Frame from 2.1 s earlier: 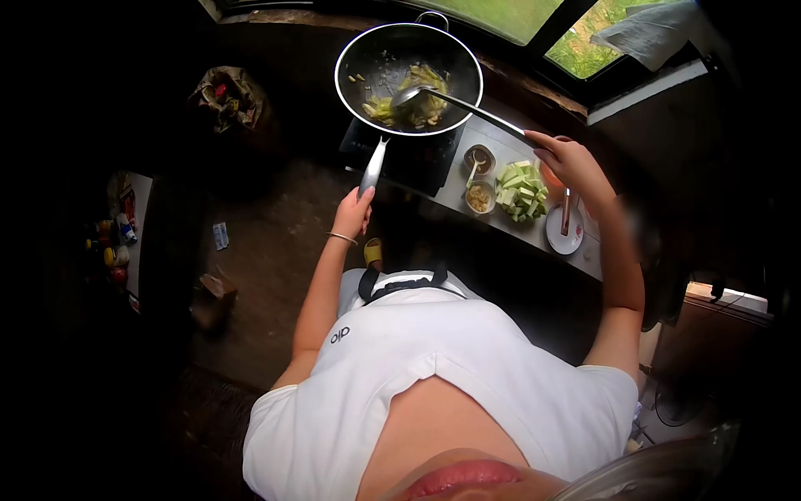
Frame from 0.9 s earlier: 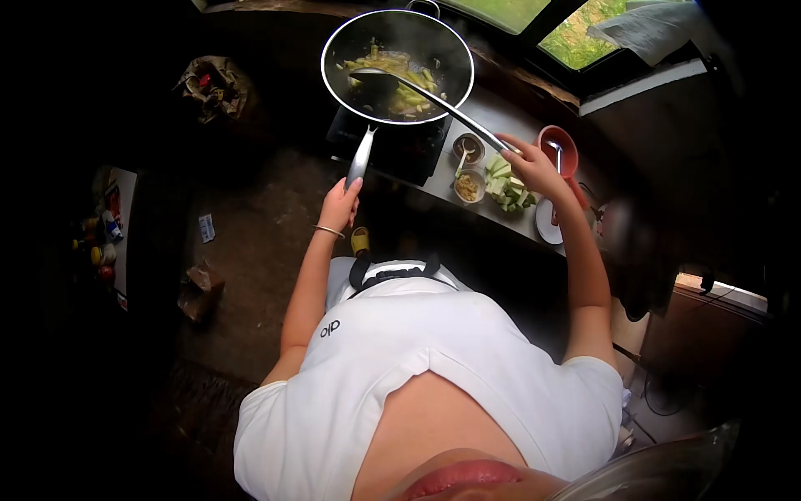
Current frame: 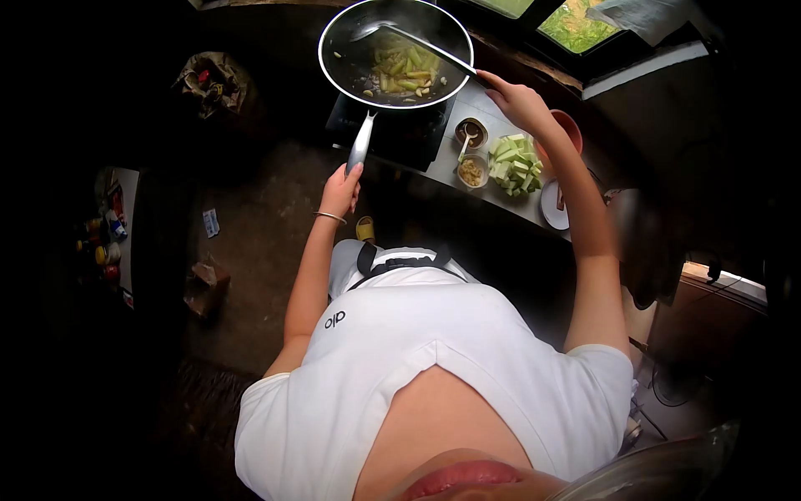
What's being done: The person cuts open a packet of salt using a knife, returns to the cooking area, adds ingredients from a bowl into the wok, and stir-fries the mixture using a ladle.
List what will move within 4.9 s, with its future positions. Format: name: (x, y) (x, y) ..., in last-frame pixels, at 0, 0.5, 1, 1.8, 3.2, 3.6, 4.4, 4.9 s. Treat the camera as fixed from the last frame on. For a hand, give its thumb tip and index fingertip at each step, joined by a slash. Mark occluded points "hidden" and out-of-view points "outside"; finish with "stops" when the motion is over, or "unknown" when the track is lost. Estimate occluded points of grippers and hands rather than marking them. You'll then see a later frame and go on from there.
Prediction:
long steel ladle: (423, 44) (432, 86) (406, 65) (497, 67) (462, 44) (417, 74) (389, 102) (394, 104)
left hand: (359, 161)/(355, 178) (359, 161)/(356, 177) (359, 161)/(355, 177) (360, 161)/(356, 177) (360, 160)/(359, 175) (360, 159)/(359, 174) (356, 158)/(350, 151) (391, 184)/(381, 161)
right hand: (492, 93)/(483, 73) (522, 136)/(506, 123) (491, 115)/(477, 90) (569, 142)/(561, 121) (515, 103)/(513, 84) (437, 139)/(449, 120) (408, 187)/(403, 192) (437, 213)/(433, 222)

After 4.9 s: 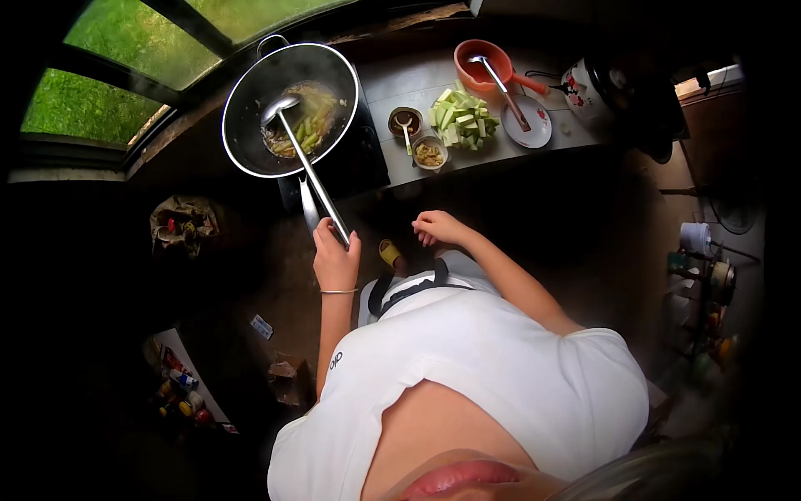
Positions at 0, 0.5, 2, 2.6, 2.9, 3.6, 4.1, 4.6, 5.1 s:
long steel ladle: (307, 164) (298, 165) (280, 172) (280, 172) (280, 172) (273, 179) (288, 172) (344, 127) (318, 142)
small panda-print bowl: (429, 153) (429, 153) (430, 160) (383, 186) (377, 205) (259, 283) (239, 275) (227, 185) (238, 142)
left hand: (351, 230)/(329, 218) (318, 240)/(301, 227) (363, 209)/(355, 196) (365, 203)/(370, 207) (357, 222)/(362, 227) (253, 307)/(260, 303) (231, 296)/(239, 295) (211, 199)/(217, 203) (218, 155)/(223, 162)
right hand: (415, 218)/(418, 226) (444, 155)/(443, 159) (442, 162)/(446, 170) (407, 182)/(409, 192) (397, 204)/(399, 213) (279, 239)/(274, 202) (288, 201)/(290, 203) (395, 172)/(388, 170) (409, 207)/(397, 185)

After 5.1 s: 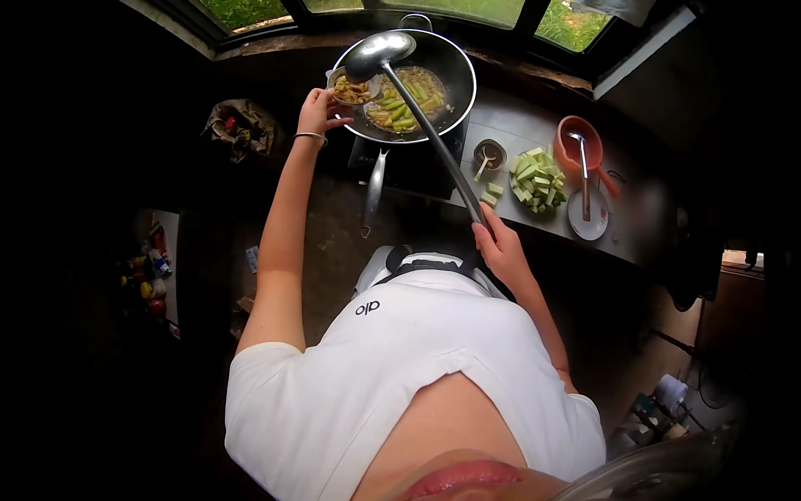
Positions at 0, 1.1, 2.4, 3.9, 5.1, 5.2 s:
long steel ladle: (427, 127) (448, 142) (457, 126) (462, 128) (473, 121) (472, 121)
small panda-print bowl: (354, 85) (359, 81) (324, 110) (375, 81) (389, 80) (384, 85)
left hand: (330, 84)/(330, 93) (342, 75)/(336, 80) (306, 118)/(315, 115) (356, 80)/(357, 87) (367, 81)/(368, 89) (363, 79)/(362, 84)
right hand: (475, 223)/(474, 201) (486, 216)/(492, 192) (485, 156)/(485, 169) (502, 188)/(482, 180) (511, 194)/(492, 181) (510, 194)/(493, 182)

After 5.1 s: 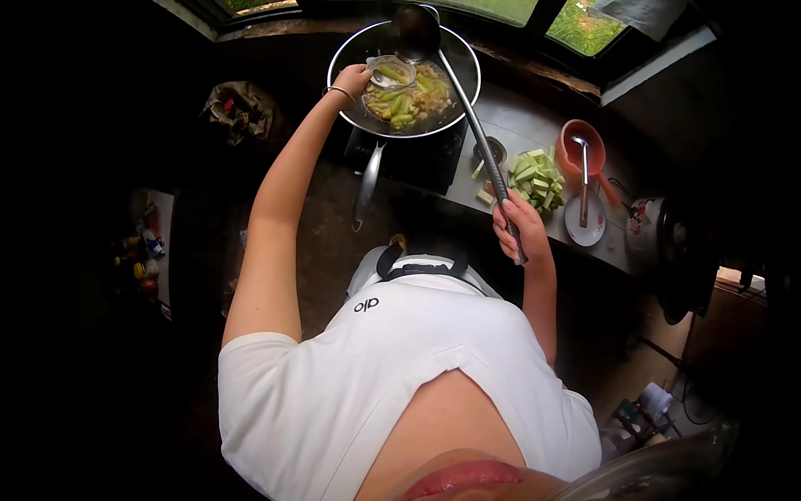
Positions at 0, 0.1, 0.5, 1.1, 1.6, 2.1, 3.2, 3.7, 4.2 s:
long steel ladle: (473, 121) (472, 121) (472, 130) (474, 137) (466, 141) (466, 142) (477, 146) (477, 143) (464, 141)
small panda-print bowl: (390, 73) (384, 77) (370, 65) (373, 54) (375, 50) (378, 44) (385, 90) (376, 76) (366, 59)
left hand: (368, 72)/(368, 80) (363, 70)/(362, 75) (354, 61)/(357, 45) (352, 53)/(367, 33) (354, 49)/(371, 26) (356, 44)/(371, 21) (366, 86)/(383, 66) (356, 74)/(363, 51) (350, 59)/(349, 36)
right hand: (507, 200)/(489, 185) (506, 200)/(489, 186) (497, 203)/(489, 203) (498, 210)/(492, 208) (491, 217)/(491, 197) (491, 224)/(494, 199) (498, 226)/(500, 206) (499, 222)/(492, 209) (495, 232)/(492, 212)

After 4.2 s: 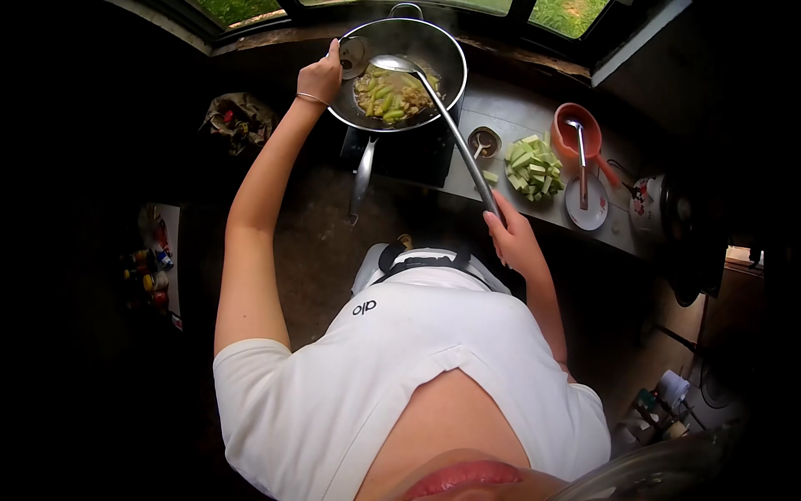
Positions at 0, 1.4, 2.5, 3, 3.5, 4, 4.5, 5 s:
long steel ladle: (452, 128) (428, 87) (404, 140) (404, 140) (404, 140) (404, 140) (404, 140) (397, 126)
small panda-print bowl: (352, 58) (301, 156) (498, 228) (668, 329) (679, 260) (687, 279) hidden hidden
left hand: (336, 59)/(334, 37) (286, 166)/(297, 157) (484, 235)/(488, 213) (666, 316)/(665, 316) (679, 260)/(675, 253) (616, 313)/(609, 315) (405, 356)/(406, 352) (336, 265)/(333, 252)
right hand: (488, 212)/(484, 194) (473, 135)/(472, 125) (523, 260)/(518, 252) (585, 358)/(579, 359) (617, 376)/(613, 375) (624, 354)/(621, 357) (555, 303)/(543, 291) (425, 188)/(426, 152)

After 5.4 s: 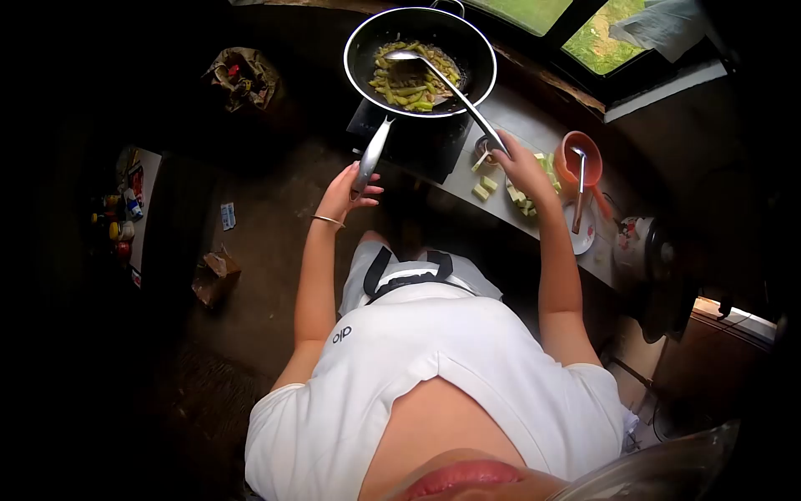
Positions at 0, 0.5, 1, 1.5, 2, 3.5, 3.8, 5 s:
long steel ladle: (453, 89) (457, 83) (466, 80) (441, 102) (440, 105) (466, 91) (438, 92) (459, 104)
right hand: (495, 150)/(497, 131) (487, 150)/(493, 131) (493, 147)/(498, 130) (485, 167)/(485, 147) (489, 170)/(489, 146) (495, 153)/(497, 134) (478, 156)/(480, 130) (493, 182)/(497, 162)

